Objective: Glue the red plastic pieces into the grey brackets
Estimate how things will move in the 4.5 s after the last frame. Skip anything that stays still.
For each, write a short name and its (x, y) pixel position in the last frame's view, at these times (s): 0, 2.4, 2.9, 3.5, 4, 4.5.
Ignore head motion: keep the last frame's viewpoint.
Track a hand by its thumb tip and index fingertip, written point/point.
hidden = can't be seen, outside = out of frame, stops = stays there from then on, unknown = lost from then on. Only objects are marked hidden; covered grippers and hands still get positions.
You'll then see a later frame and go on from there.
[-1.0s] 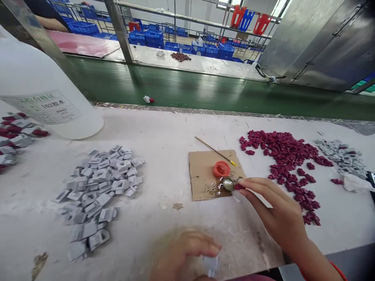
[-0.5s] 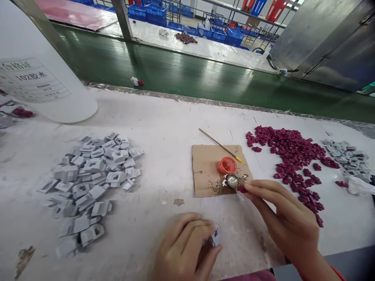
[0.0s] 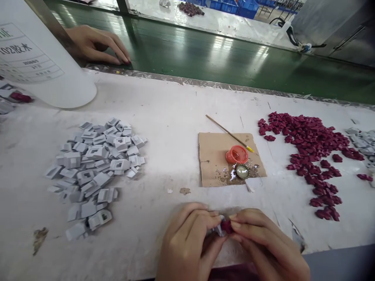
grey plastic bracket: (219, 226) (201, 94) stops
dark red plastic piece: (227, 226) (204, 96) stops
grey plastic bracket: hidden hidden (239, 247) (228, 234) (228, 231) (225, 229)
dark red plastic piece: hidden (271, 227) (278, 212) (243, 172) (245, 173) (245, 228)
right hand: (240, 234)/(232, 232) (304, 240)/(293, 222) (296, 221)/(294, 202) (255, 175)/(246, 173) (258, 178)/(248, 176) (253, 234)/(252, 226)

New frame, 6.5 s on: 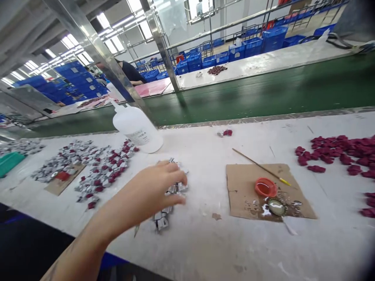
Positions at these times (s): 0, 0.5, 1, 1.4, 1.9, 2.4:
grey plastic bracket: hidden (202, 226) (233, 250) (263, 274) (260, 270) (258, 271)
dark red plastic piece: hidden (328, 251) (274, 208) (274, 206) (277, 265) (265, 269)
left hand: (188, 195)/(189, 187) (196, 231)/(202, 225) unknown

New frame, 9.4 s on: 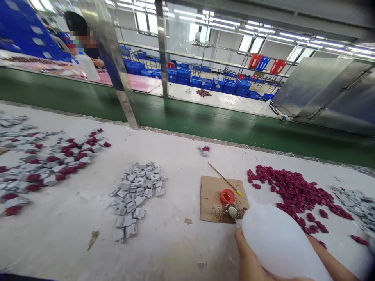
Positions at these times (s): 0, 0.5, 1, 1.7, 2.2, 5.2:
large white glue bottle: (280, 246) (211, 144) (150, 135) (137, 132) stops
pile of grey brackets: (136, 195) (136, 195) (136, 195) (135, 196) (158, 210) (153, 203)
right hand: outside/(282, 224) (196, 181)/(212, 135) (136, 134)/(145, 118) (128, 169)/(126, 166) (151, 186)/(148, 183) (244, 213)/(235, 205)

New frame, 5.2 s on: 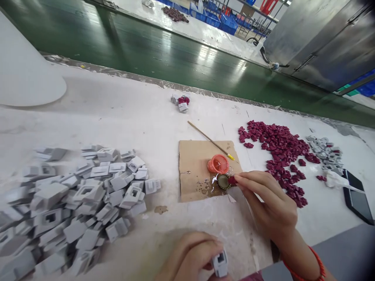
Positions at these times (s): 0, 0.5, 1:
right hand: (243, 185)/(234, 179) (241, 185)/(229, 182) (244, 192)/(241, 183)

